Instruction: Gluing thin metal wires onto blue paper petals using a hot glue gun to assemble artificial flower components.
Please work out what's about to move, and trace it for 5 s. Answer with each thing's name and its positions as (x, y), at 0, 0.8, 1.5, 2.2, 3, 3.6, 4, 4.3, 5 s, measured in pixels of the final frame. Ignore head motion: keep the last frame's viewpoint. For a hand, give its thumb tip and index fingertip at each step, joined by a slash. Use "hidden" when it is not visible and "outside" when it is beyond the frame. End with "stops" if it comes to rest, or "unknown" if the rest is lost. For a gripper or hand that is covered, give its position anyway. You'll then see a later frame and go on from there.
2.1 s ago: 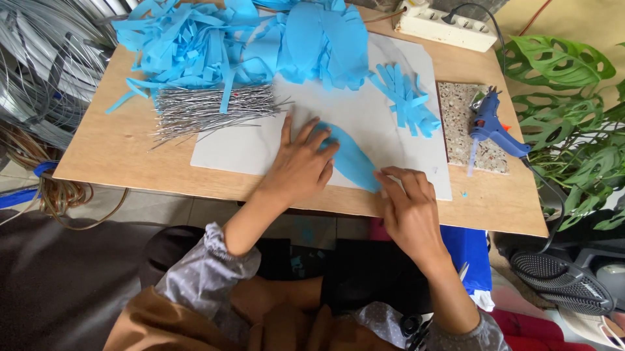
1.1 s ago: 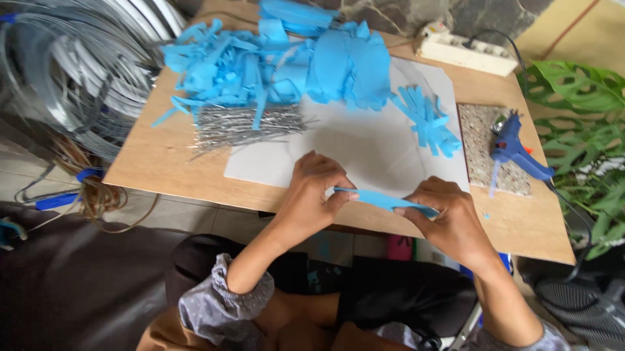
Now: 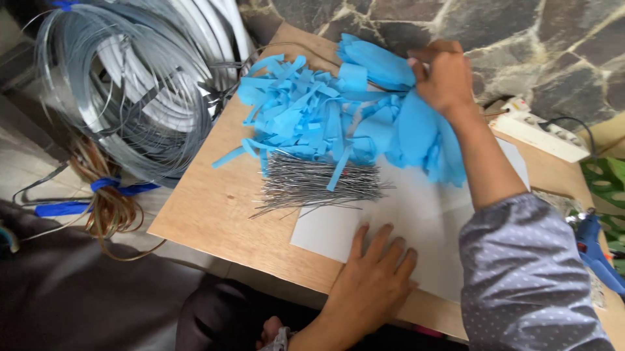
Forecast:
blue paper petal: (417, 126) (417, 126) (417, 120) (415, 121) (417, 121) (554, 146) (542, 220) (623, 301) (467, 272)
left hand: (414, 280)/(409, 250) (414, 287)/(409, 259) (415, 287)/(407, 259) (415, 288)/(405, 259) (415, 288)/(404, 260) (413, 287)/(410, 256) (441, 255)/(452, 207) (452, 225)/(457, 228) (437, 285)/(452, 271)
right hand: (417, 65)/(413, 56) (440, 143)/(447, 139) (418, 159)/(405, 135) (428, 152)/(408, 137) (427, 145)/(413, 127) (567, 148)/(565, 141) (581, 243)/(585, 233) outside (458, 236)/(451, 217)

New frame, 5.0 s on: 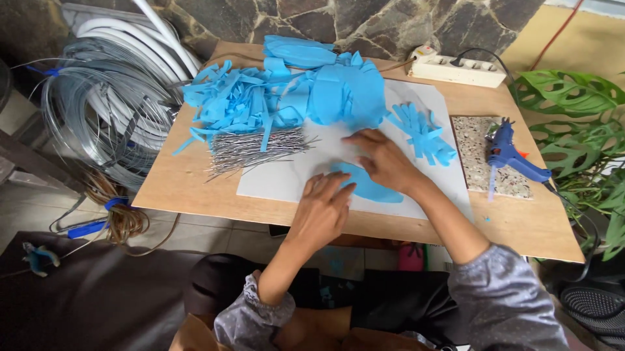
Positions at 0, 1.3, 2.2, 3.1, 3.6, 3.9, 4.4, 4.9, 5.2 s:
thin metal wire: hidden hidden hidden (348, 223) (356, 233) (356, 236) (356, 234) stops
left hand: (346, 199)/(356, 186) (333, 225)/(334, 221) (278, 232)/(282, 220) (351, 216)/(353, 210) (357, 216)/(358, 210) (355, 216)/(354, 209) (354, 222)/(354, 211) (353, 220)/(352, 208) (350, 217)/(349, 209)
right hand: (362, 160)/(347, 145) (354, 252)/(331, 221) (292, 163)/(294, 163) (356, 243)/(356, 238) (362, 256)/(357, 255) (362, 261)/(356, 257) (363, 259)/(358, 257) (360, 259)/(356, 254) (356, 259)/(353, 256)

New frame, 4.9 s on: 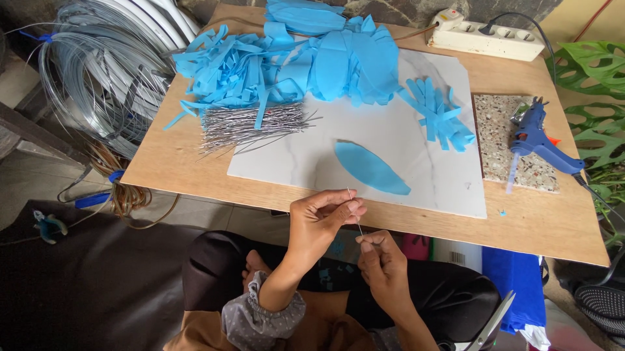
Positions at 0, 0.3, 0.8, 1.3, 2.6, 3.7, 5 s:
thin metal wire: (356, 220) (354, 221) (357, 207) (348, 201) (355, 211) (405, 158) (379, 151)
left hand: (355, 207)/(355, 193) (352, 203)/(352, 194) (358, 215)/(360, 205) (351, 199)/(349, 190) (353, 207)/(354, 204) (371, 191)/(368, 169) (371, 163)/(365, 148)
right hand: (363, 247)/(359, 242) (359, 247)/(356, 243) (364, 239)/(362, 236) (367, 232)/(361, 228) (370, 235)/(363, 234) (435, 205)/(429, 200) (414, 183)/(402, 175)

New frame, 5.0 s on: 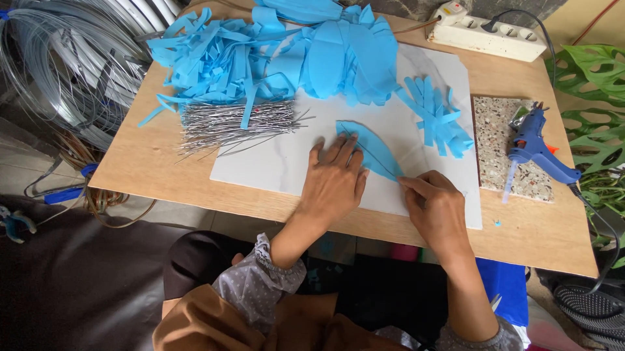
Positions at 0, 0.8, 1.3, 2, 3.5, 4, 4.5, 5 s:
blue hot glue gun: (532, 147) (532, 147) (528, 142) (589, 131) (386, 115) (387, 118) (389, 122) (390, 123)
right hand: (410, 192)/(398, 184) (417, 191)/(406, 188) (534, 176)/(542, 143) (575, 143)/(597, 142) (370, 128)/(396, 140) (369, 131)/(394, 141) (372, 137)/(401, 145) (374, 138)/(402, 145)

